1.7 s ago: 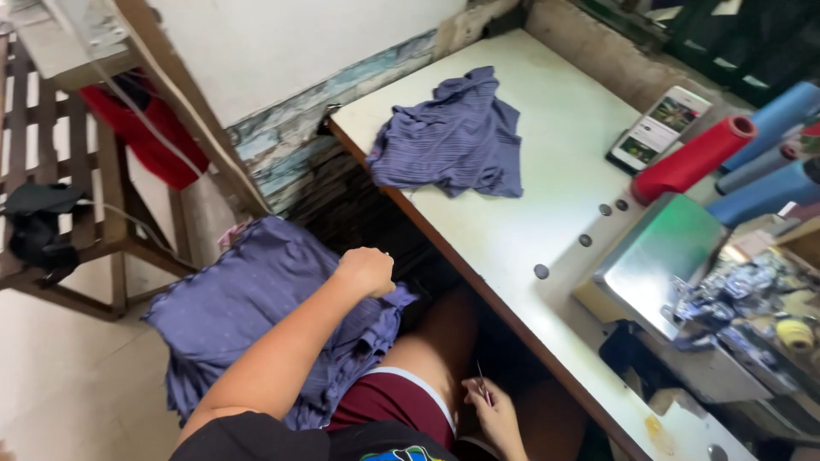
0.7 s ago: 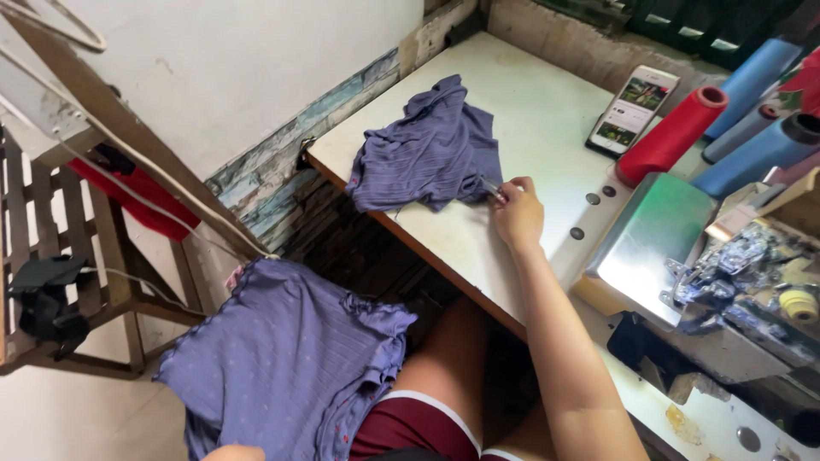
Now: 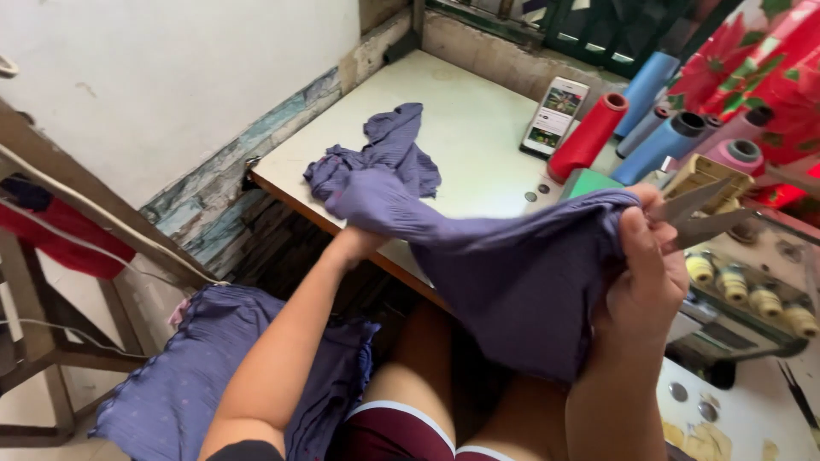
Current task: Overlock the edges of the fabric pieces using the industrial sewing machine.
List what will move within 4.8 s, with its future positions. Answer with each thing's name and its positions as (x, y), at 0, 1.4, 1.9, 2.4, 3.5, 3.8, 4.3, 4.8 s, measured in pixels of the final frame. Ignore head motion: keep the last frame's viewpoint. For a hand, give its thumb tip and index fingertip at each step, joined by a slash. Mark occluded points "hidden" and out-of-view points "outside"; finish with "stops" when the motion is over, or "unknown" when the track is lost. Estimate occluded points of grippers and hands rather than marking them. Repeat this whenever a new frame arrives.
metal thread snips: (685, 218) (638, 361) (601, 344) (594, 324) (586, 339) (595, 338) stops
purple ribbed garment with red print: (500, 269) (486, 284) (481, 277) (505, 288) (510, 275) (515, 274) (514, 278) (507, 294)
left hand: (405, 222)/(382, 194) (503, 225)/(497, 231) (608, 247)/(600, 245) (608, 265)/(618, 251) (459, 259)/(470, 233) (489, 265)/(493, 248) (502, 320)/(490, 321) (462, 253)/(476, 241)
right hand: (635, 216)/(638, 252) (604, 349)/(601, 345) (612, 344)/(612, 316) (599, 314)/(599, 293) (585, 318)/(592, 301) stops

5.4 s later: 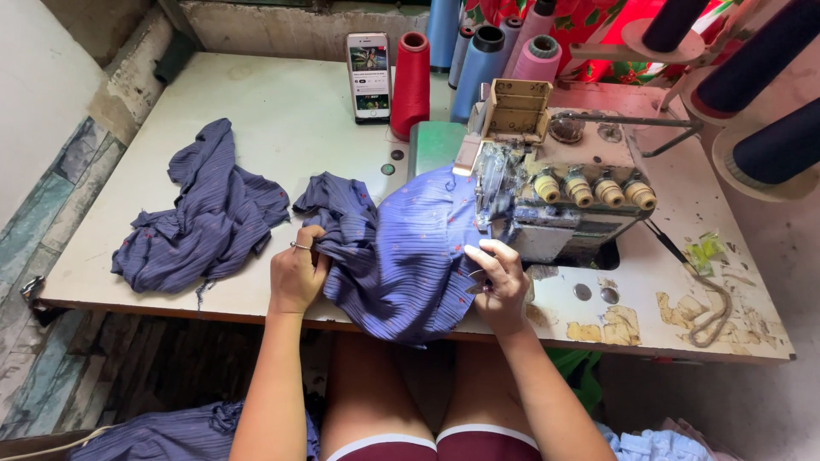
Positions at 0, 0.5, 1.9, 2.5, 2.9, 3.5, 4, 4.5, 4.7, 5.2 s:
metal thread snips: (480, 280) (479, 282) (480, 281) (490, 279) (499, 282) (489, 288) (485, 292) (481, 290) stops
purple ribbed garment with red print: (404, 254) (403, 249) (405, 221) (405, 216) (420, 277) (398, 252) (397, 246) (396, 238) stops
left hand: (326, 251)/(321, 236) (328, 250)/(322, 237) (344, 230)/(341, 221) (348, 201)/(354, 206) (356, 315)/(356, 288) (312, 241)/(308, 224) (301, 238)/(301, 225) (301, 237)/(301, 224) (299, 236)/(300, 223) (307, 251)/(306, 229)
right hand: (470, 263)/(465, 249) (468, 262)/(466, 249) (470, 263)/(469, 248) (474, 260)/(473, 244) (468, 270)/(470, 257) (462, 278)/(467, 256) (461, 278)/(462, 257) (464, 277)/(470, 280) (473, 278)/(474, 281) (469, 273)/(472, 265)

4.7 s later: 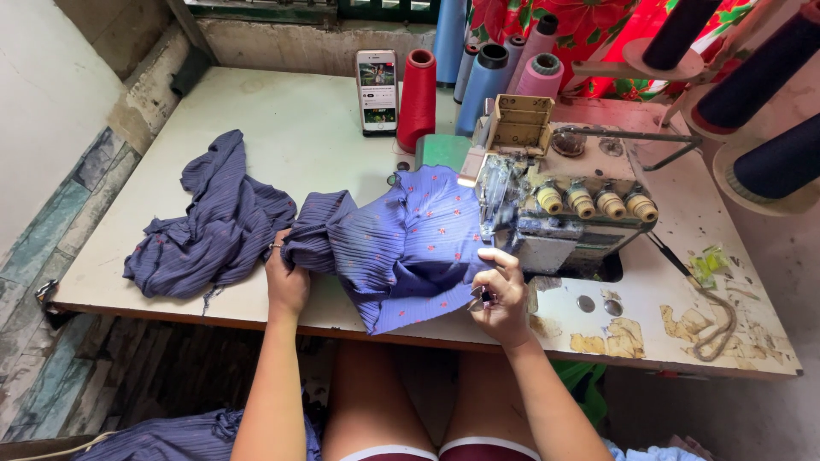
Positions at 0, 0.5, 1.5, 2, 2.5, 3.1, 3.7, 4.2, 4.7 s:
metal thread snips: (482, 297) (483, 294) (497, 297) (485, 289) (486, 289) (485, 287) (482, 275) (495, 273) (492, 272)
purple ribbed garment with red print: (400, 246) (404, 246) (412, 254) (409, 248) (408, 243) (408, 239) (400, 236) (392, 236) (375, 248)
left hand: (306, 243)/(307, 231) (313, 258)/(312, 237) (331, 272)/(325, 254) (340, 278)/(329, 258) (338, 279)/(329, 256) (338, 284)/(333, 260) (353, 287)/(348, 214) (469, 284)/(463, 279) (478, 256)/(461, 261)
right hand: (476, 287)/(477, 291) (472, 282)/(475, 274) (483, 282)/(484, 274) (471, 275)/(478, 258) (469, 278)/(478, 257) (475, 270)/(479, 258) (468, 263)/(479, 247) (477, 265)/(482, 253) (481, 261)/(488, 249)

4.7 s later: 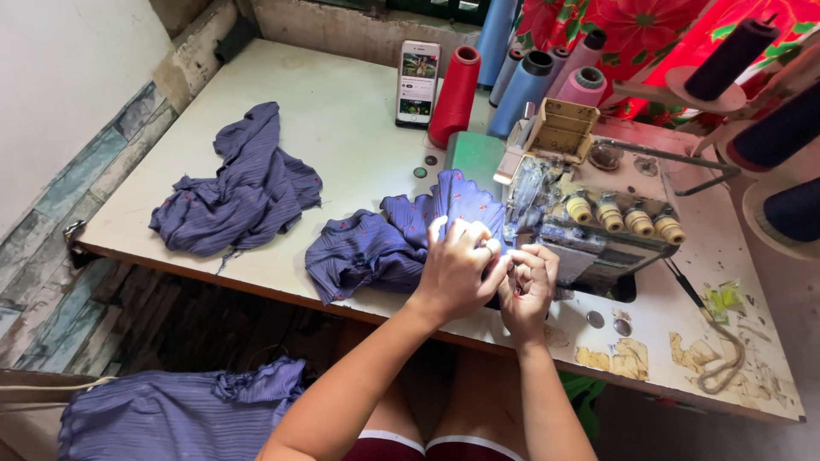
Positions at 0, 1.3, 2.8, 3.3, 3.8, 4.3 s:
left hand: (507, 259)/(489, 262) (487, 208)/(469, 200) (350, 216)/(338, 205) (310, 193)/(305, 195) (319, 239)/(320, 236) (275, 213)/(275, 213)
right hand: (506, 266)/(514, 254) (517, 242)/(517, 250) (506, 259)/(503, 245) (501, 260)/(500, 250) (499, 259)/(495, 252) (495, 261)/(493, 253)

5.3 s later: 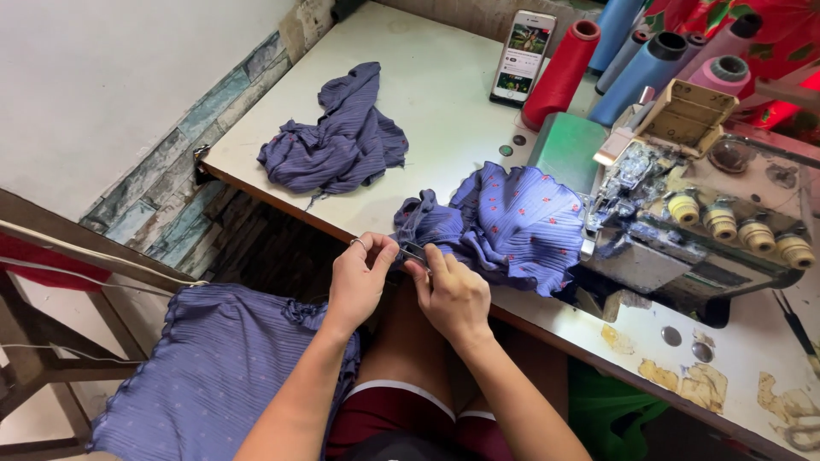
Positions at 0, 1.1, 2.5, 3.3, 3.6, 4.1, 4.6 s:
metal thread snips: (413, 254) (472, 256) (503, 261) (519, 244) (528, 247) (519, 255) (526, 260)
purple ribbed garment with red print: (493, 230) (485, 224) (446, 216) (449, 219) (452, 225) (444, 230) (444, 235)
left hand: (395, 244)/(395, 251) (431, 297)/(394, 301) (472, 247)/(476, 264) (471, 259)/(448, 183) (441, 242)/(442, 223) (414, 222)/(418, 218) (416, 252)/(431, 223)
right hand: (408, 264)/(427, 250) (456, 260)/(480, 244) (484, 259)/(492, 259) (492, 240)/(485, 236) (493, 244)/(488, 241) (484, 253)/(488, 246) (485, 252)/(490, 250)

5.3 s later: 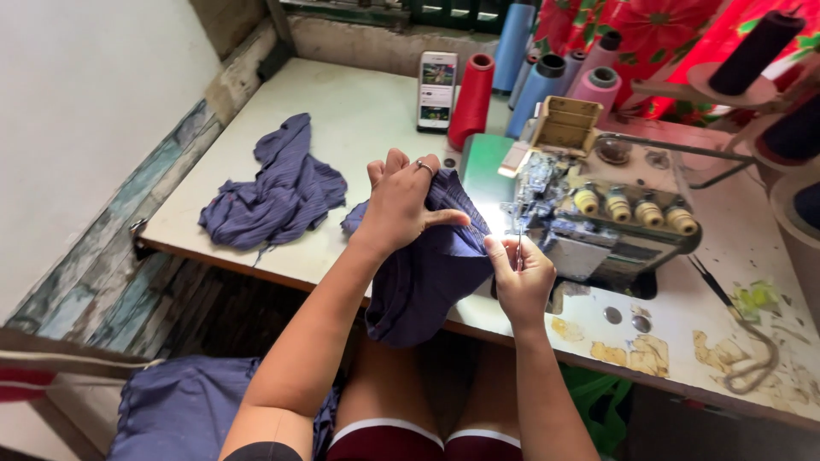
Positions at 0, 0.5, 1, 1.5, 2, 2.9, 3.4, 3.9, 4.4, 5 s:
metal thread snips: (519, 254) (544, 255) (556, 260) (555, 259) (558, 256) (567, 258) (578, 276) (552, 288) (537, 305) (550, 305)
purple ribbed garment with red print: (423, 262) (449, 269) (455, 272) (450, 274) (458, 273) (462, 272) (455, 265) (458, 265) (466, 222) (454, 228)
left hand: (467, 222)/(432, 182) (480, 192)/(478, 190) (509, 227)/(499, 198) (505, 229)/(509, 221) (524, 217)/(531, 204) (527, 210)/(529, 201) (514, 232)/(511, 224) (513, 306)/(515, 246) (456, 238)/(500, 198) (502, 266)/(517, 244)
right hand: (491, 238)/(494, 249) (518, 244)/(525, 253) (527, 254)/(534, 264) (522, 252)/(537, 250) (536, 253)/(550, 248) (546, 251)/(556, 245) (545, 255)/(568, 239) (534, 264)/(536, 263) (530, 281)/(533, 281) (544, 275)/(548, 275)

